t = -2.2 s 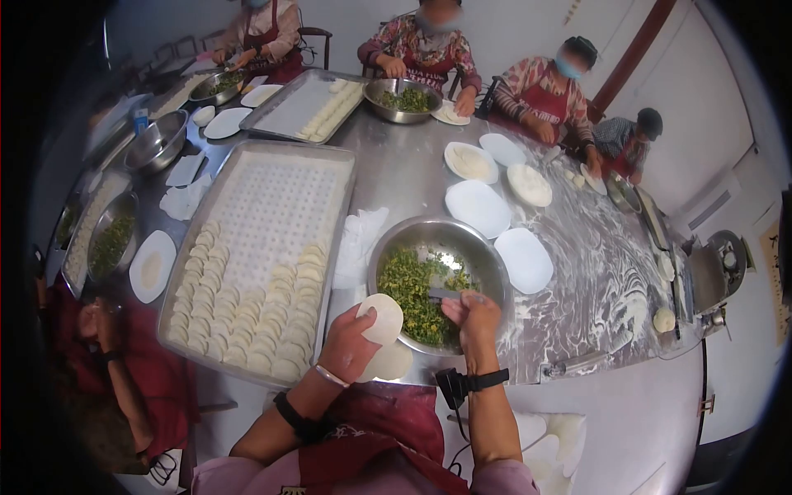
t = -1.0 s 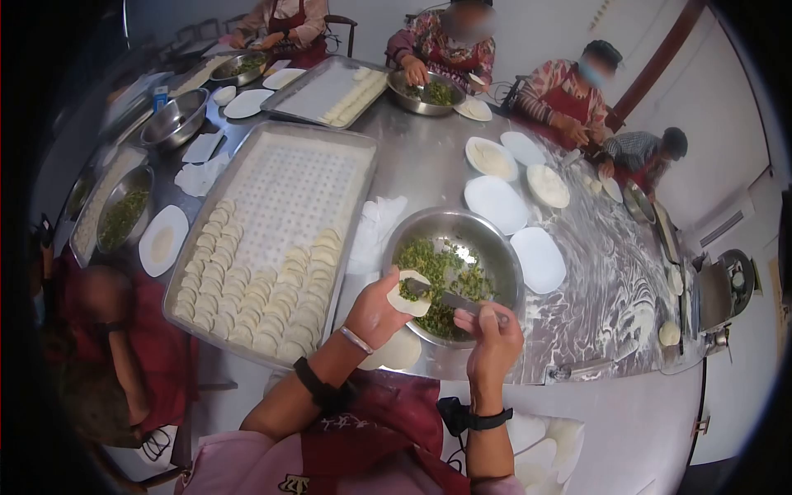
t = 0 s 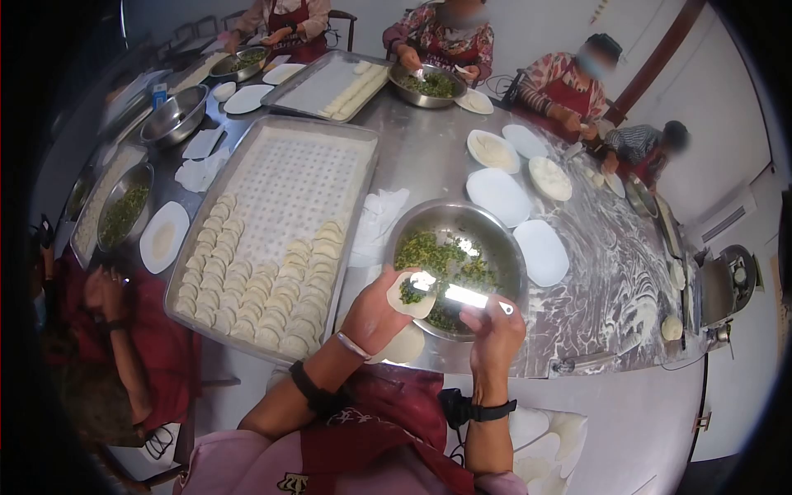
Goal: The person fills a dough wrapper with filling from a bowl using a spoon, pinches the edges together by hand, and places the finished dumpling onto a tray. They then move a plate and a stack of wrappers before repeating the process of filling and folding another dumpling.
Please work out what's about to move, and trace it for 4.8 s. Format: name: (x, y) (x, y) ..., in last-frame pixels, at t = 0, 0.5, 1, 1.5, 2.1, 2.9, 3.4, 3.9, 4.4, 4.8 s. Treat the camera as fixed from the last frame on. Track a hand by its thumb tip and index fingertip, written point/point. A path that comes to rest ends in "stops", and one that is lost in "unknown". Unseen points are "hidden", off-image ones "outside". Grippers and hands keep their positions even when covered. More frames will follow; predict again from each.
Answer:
dumpling wrapper: (412, 295) (422, 286) (422, 285) (422, 288) (412, 298) (414, 317) (404, 317) (394, 341) (375, 356) (362, 338)
flat metal filling spoon: (462, 295) (449, 303) (467, 298) (436, 307) (461, 324) (451, 322) (449, 328) hidden hidden hidden
left hand: (392, 267)/(424, 269) (379, 258)/(430, 261) (384, 253)/(434, 257) (384, 251)/(434, 257) (384, 271)/(421, 272) (399, 294)/(426, 292) (397, 313)/(414, 300) (377, 324)/(407, 316) (384, 364)/(388, 332) (358, 341)/(364, 315)
right hand: (493, 300)/(488, 295) (477, 316)/(471, 310) (505, 333)/(501, 322) (447, 357)/(446, 348) (502, 350)/(497, 338) (489, 325)/(482, 320) (460, 344)/(460, 328) (407, 360)/(407, 350) (383, 352)/(387, 335) (381, 344)/(400, 308)

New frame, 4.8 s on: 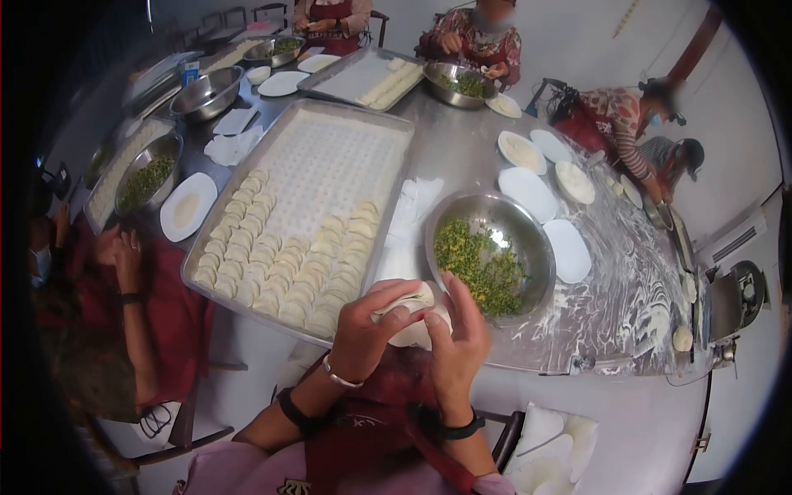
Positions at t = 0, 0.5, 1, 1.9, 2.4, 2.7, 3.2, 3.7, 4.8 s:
dumpling wrapper: (410, 306) (413, 308) (419, 317) (416, 328) (412, 334) (413, 336) (416, 322) (420, 328) (415, 338)
left hand: (408, 306)/(413, 282) (405, 317)/(410, 295) (411, 323)/(418, 302) (414, 333)/(421, 310) (408, 342)/(419, 318) (406, 342)/(418, 303) (410, 337)/(418, 311) (413, 341)/(424, 311) (410, 351)/(418, 309)
right hand: (427, 314)/(450, 277) (423, 319)/(430, 303) (426, 328)/(435, 309) (425, 332)/(428, 318) (417, 340)/(419, 327) (414, 342)/(417, 322) (423, 334)/(429, 325) (424, 334)/(430, 320) (407, 343)/(414, 321)

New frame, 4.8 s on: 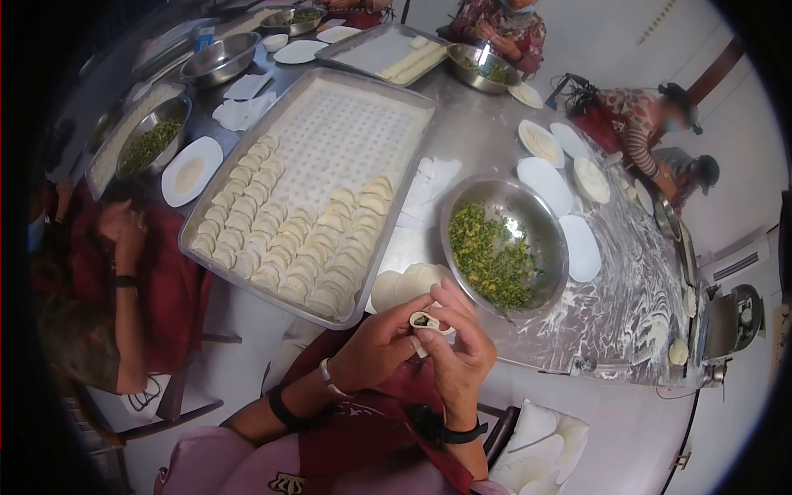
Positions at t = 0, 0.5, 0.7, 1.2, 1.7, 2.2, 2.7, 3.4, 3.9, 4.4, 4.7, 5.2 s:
dumpling wrapper: (427, 327) (424, 326) (423, 326) (424, 342) (420, 338) (425, 330) (434, 330) (431, 339) (426, 353) (427, 339) (424, 343) (419, 351)
left hand: (420, 340)/(431, 296) (413, 340)/(425, 299) (415, 344)/(428, 300) (422, 351)/(437, 317) (424, 351)/(436, 322) (423, 343)/(434, 315) (416, 322)/(443, 303) (412, 325)/(442, 318) (408, 327)/(437, 333) (419, 347)/(434, 326) (419, 345)/(430, 318) (415, 350)/(425, 338)
right hand: (418, 331)/(428, 308) (417, 328)/(426, 320) (415, 331)/(423, 319) (414, 349)/(419, 331) (415, 342)/(420, 318) (422, 332)/(429, 298) (435, 328)/(447, 300) (434, 335)/(442, 313) (415, 354)/(416, 341) (428, 336)/(430, 326) (424, 335)/(426, 325) (418, 340)/(421, 333)

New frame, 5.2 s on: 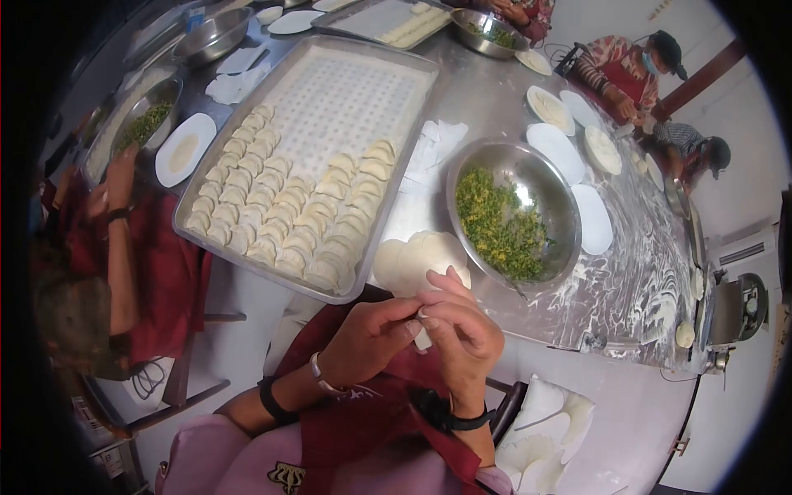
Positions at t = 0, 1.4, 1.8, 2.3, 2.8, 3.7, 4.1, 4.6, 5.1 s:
dumpling wrapper: (423, 328) (414, 313) (415, 305) (409, 309) (333, 265) (299, 178) (303, 180) (302, 174) (302, 170)
left hand: (419, 328)/(430, 313) (405, 302)/(434, 288) (401, 291)/(431, 281) (418, 316)/(421, 279) (337, 260)/(347, 231) (306, 166)/(317, 155) (302, 169)/(318, 158) (300, 172)/(318, 156) (372, 298)/(381, 284)
right hand: (422, 316)/(426, 308) (417, 312)/(422, 282) (412, 303)/(435, 263) (405, 313)/(414, 278) (475, 306)/(473, 288) (491, 303)/(486, 296) (494, 302)/(487, 292) (490, 302)/(487, 292) (446, 283)/(462, 261)

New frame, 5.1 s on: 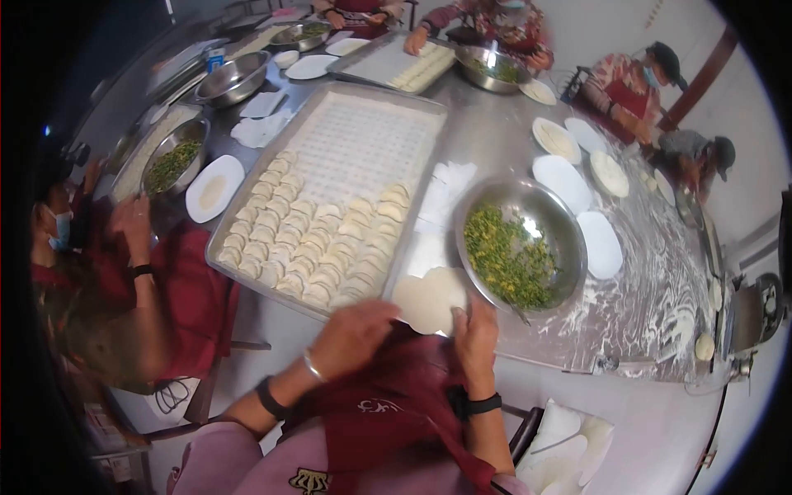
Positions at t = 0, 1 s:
left hand: (388, 327)/(396, 314) (419, 367)/(427, 359)
right hand: (458, 314)/(472, 293) (445, 284)/(446, 268)

